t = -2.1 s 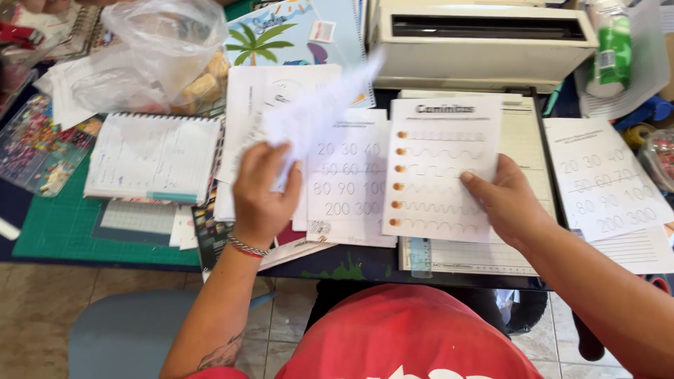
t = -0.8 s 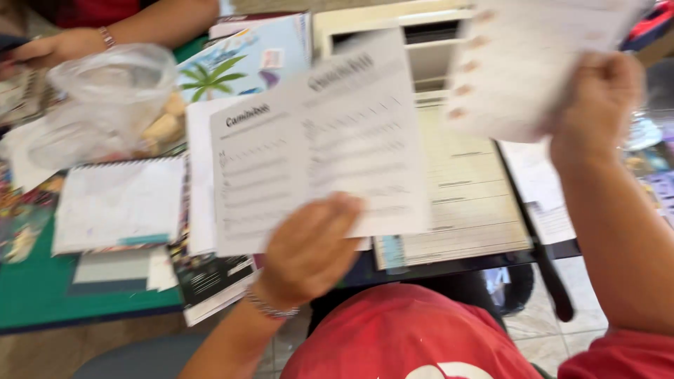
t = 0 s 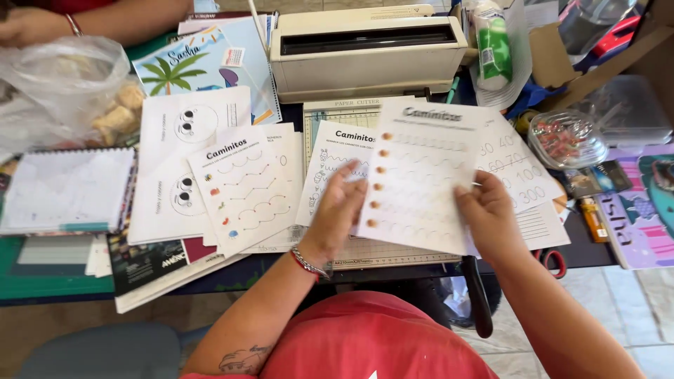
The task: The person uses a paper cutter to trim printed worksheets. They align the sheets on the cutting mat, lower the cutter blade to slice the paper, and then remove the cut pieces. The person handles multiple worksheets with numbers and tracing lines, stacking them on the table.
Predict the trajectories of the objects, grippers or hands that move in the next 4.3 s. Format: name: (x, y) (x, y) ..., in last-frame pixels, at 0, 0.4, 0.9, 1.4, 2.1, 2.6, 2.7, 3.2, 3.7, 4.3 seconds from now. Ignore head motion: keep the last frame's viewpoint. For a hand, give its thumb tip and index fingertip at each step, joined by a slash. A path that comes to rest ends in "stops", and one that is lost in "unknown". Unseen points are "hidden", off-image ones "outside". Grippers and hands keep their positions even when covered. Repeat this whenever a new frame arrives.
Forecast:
half-sheet Caminitos worksheet with orange snails: (427, 176) (343, 174) (354, 177) (355, 185) (378, 175) (375, 170) (374, 169) (370, 171) (333, 154) (330, 154)
full-sheet black-and-white double Caminitos worksheet: (339, 163) (427, 191) (439, 184) (449, 183) (494, 170) (484, 168) (481, 165) (490, 165) (431, 147) (437, 154)
left hand: (368, 191)/(361, 166) (310, 192)/(308, 162) (321, 183)/(301, 150) (323, 169)/(317, 170) (333, 180)/(334, 169) (331, 181)/(331, 171) (330, 182)/(331, 170) (313, 179)/(317, 177) (289, 177)/(289, 172) (288, 174)/(287, 173)
right hand: (459, 190)/(461, 175) (454, 222)/(484, 187) (479, 216)/(482, 210) (490, 213)/(497, 206) (496, 204)/(512, 186) (495, 204)/(519, 179) (494, 203)/(517, 181) (494, 194)/(516, 173) (452, 181)/(468, 164) (451, 185)/(466, 162)

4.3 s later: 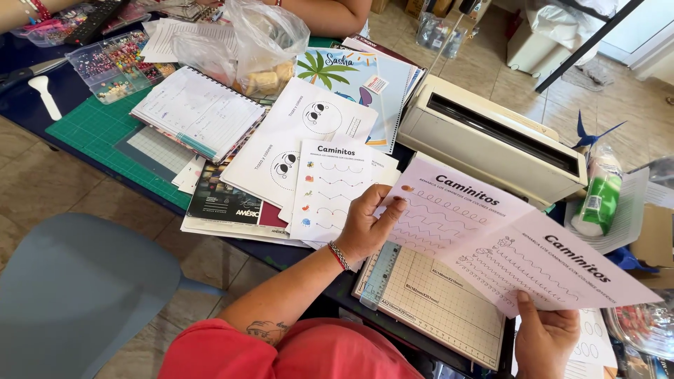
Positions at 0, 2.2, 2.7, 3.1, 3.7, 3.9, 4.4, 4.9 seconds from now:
half-sheet Caminitos worksheet with orange snails: (448, 208) (376, 238) (464, 235) (476, 243) (479, 238) stops
full-sheet black-and-white double Caminitos worksheet: (537, 261) (472, 288) (545, 287) (550, 281) (554, 274) stops
black paper cutter blade arm with handle: (508, 342) outside (656, 163) stops
translucent blue ruler guide: (381, 272) (381, 272) (381, 272) (381, 272) (381, 272) (381, 272) (407, 207) (417, 226)
left hand: (402, 204)/(398, 202) (357, 217)/(359, 217) (442, 205)/(435, 218) (461, 210)/(454, 221) (454, 214)/(450, 189) (446, 245)/(449, 218) (404, 250)/(405, 219) (409, 258)/(415, 226)
right hand: (521, 294)/(546, 282) outside (572, 354)/(610, 334) (558, 337)/(593, 321) (464, 314)/(489, 279) stops

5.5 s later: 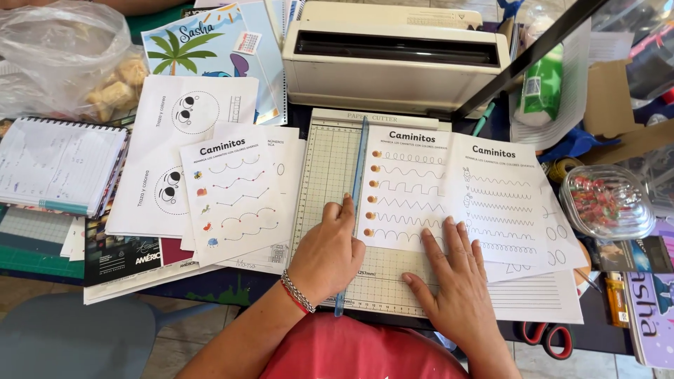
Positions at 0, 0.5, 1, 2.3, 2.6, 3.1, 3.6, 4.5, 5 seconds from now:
translucent blue ruler guide: (353, 205) (364, 206) (372, 203) (377, 200) (381, 198) (387, 197) stops

